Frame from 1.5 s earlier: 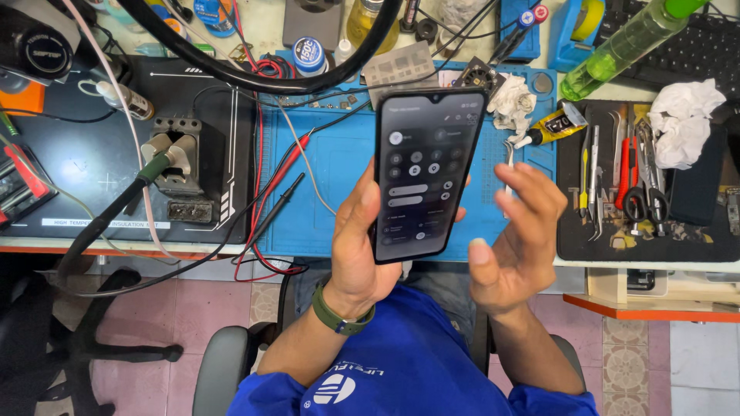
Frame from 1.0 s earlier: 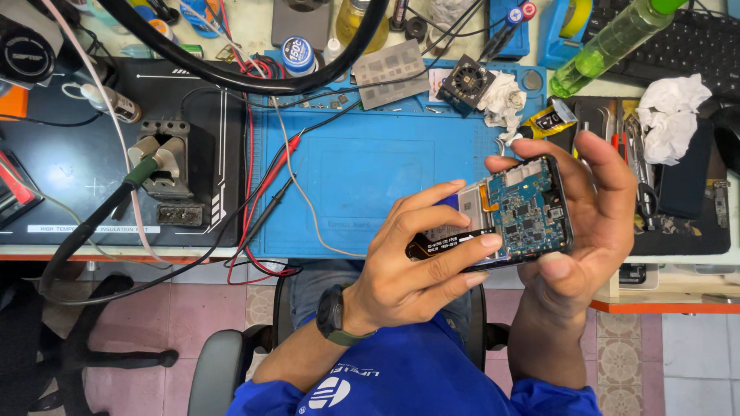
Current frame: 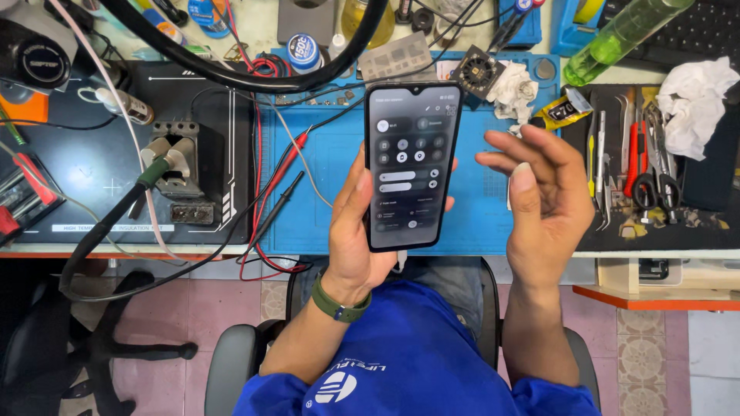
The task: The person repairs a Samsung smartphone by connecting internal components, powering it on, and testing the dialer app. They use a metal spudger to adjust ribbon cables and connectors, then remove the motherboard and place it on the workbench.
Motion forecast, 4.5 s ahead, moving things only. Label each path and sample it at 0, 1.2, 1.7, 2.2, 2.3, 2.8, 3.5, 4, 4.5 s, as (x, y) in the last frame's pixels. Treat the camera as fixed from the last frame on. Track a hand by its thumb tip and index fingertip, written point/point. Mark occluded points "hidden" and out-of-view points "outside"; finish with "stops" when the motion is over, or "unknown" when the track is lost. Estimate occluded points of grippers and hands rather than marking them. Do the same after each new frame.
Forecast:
black smartphone with open back: (410, 166) (525, 98) (451, 186) (436, 156) (436, 158) (440, 166) (440, 172) (449, 180) (452, 182)
left hand: (364, 170)/(395, 122) (463, 101)/(489, 51) (405, 172)/(445, 133) (386, 156)/(420, 116) (386, 160)/(418, 117) (387, 169)/(423, 125) (385, 172)/(426, 125) (398, 187)/(423, 141) (396, 187)/(429, 139)
right hand: (519, 166)/(528, 135) (528, 256)/(542, 203) (529, 192)/(544, 141) (473, 251)/(482, 217) (457, 264)/(463, 229) (452, 288)/(450, 252) (494, 261)/(500, 252) (418, 266)/(426, 198) (437, 259)/(450, 200)

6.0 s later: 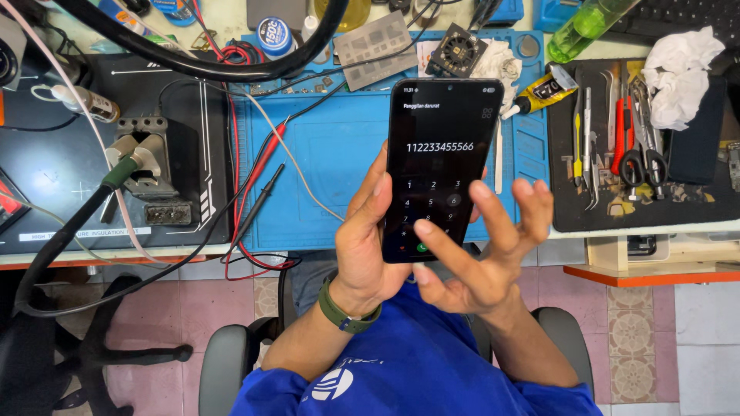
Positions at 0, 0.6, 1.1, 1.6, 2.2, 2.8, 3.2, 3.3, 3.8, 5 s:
right hand: (417, 262)/(422, 223) (437, 255)/(438, 223) (438, 261)/(434, 232) (427, 272)/(423, 244) (448, 266)/(443, 241) (475, 259)/(491, 210) (470, 270)/(457, 211) (481, 240)/(483, 178) (469, 225)/(470, 179) (475, 217)/(505, 154)

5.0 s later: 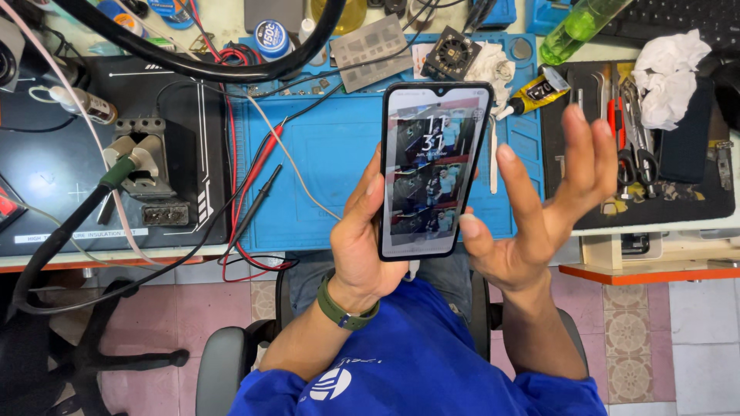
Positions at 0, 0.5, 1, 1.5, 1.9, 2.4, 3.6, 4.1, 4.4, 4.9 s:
black smartphone with open back: (431, 171) (432, 174) (442, 181) (438, 180) (435, 180) (437, 177) (445, 182) (452, 184) (450, 184) (444, 183)
left hand: (375, 175)/(412, 124) (379, 183)/(408, 135) (390, 191)/(412, 146) (384, 190)/(408, 144) (380, 189)/(407, 140) (381, 185)/(416, 131) (393, 187)/(418, 142) (397, 194)/(416, 144) stops
right hand: (470, 215)/(499, 154) (435, 221)/(449, 161) (416, 206)/(429, 133) (426, 199)/(438, 128) (449, 201)/(467, 136) (511, 189)/(546, 115) (505, 162)/(475, 115) (518, 161)/(477, 131) (516, 162)/(474, 139) (507, 156)/(469, 126)

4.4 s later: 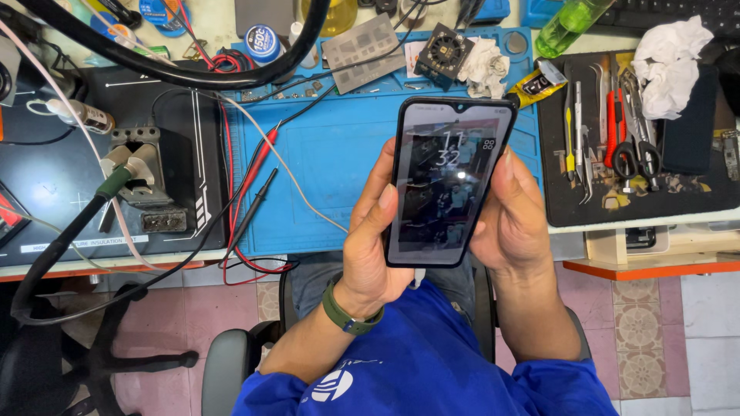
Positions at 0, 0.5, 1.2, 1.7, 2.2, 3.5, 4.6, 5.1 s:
black smartphone with open back: (444, 183) (438, 182) (442, 179) (432, 171) (426, 174) (443, 188) (443, 190) (421, 177)
left hand: (389, 191)/(406, 136) (388, 191)/(405, 141) (389, 191)/(400, 157) (383, 180)/(413, 145) (377, 183)/(408, 141) (391, 204)/(419, 156) (389, 205)/(415, 158) (367, 185)/(397, 138)
right hand: (510, 159)/(467, 136) (500, 152)/(462, 123) (503, 153)/(463, 131) (482, 137)/(464, 114) (483, 144)/(464, 130) (506, 156)/(477, 142) (514, 156)/(462, 151) (501, 148)/(465, 141)

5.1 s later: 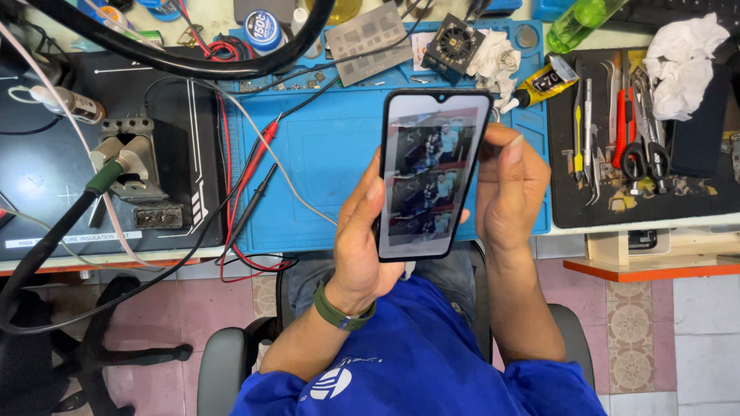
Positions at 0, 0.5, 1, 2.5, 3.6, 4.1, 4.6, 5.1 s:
black smartphone with open back: (430, 176) (410, 158) (410, 153) (405, 164) (408, 162) (389, 153) stops
left hand: (375, 183)/(404, 134) (358, 168)/(380, 124) (355, 164)/(383, 117) (353, 178)/(381, 125) (354, 170)/(381, 118) (341, 160)/(364, 115) (343, 163)/(363, 119) (345, 162)/(372, 116)
right hand: (513, 147)/(473, 138) (422, 184)/(427, 168) (467, 210)/(478, 171) (463, 223)/(458, 166) (480, 135)/(493, 107) (443, 247)/(440, 215) (402, 269)/(400, 225) (452, 188)/(455, 197)

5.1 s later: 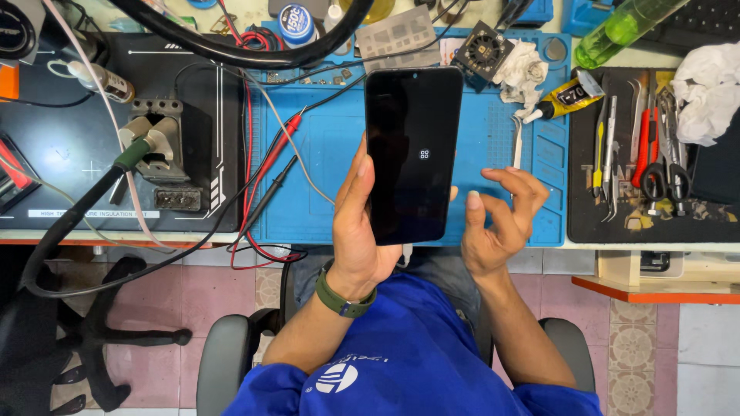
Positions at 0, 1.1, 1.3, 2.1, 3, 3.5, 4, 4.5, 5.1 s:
black smartphone with open back: (413, 156) (405, 158) (405, 158) (403, 159) (399, 158) (385, 156) (359, 147) (272, 122) (436, 164)
white charging cable: (298, 157) (298, 157) (298, 157) (298, 157) (298, 157) (298, 157) (285, 149) (333, 235) (296, 157)
left hand: (365, 160)/(395, 117) (357, 172)/(375, 124) (359, 173)/(374, 125) (356, 172)/(374, 124) (352, 171)/(370, 121) (339, 168)/(368, 121) (309, 158)/(340, 106) (274, 169)/(254, 104) (427, 192)/(401, 125)
right hand: (468, 195)/(469, 204) (405, 233)/(422, 174) (410, 230)/(430, 173) (409, 236)/(429, 187) (402, 257)/(412, 216) (420, 247)/(433, 210) (383, 233)/(390, 231) (385, 261)/(375, 238) (469, 148)/(450, 133)

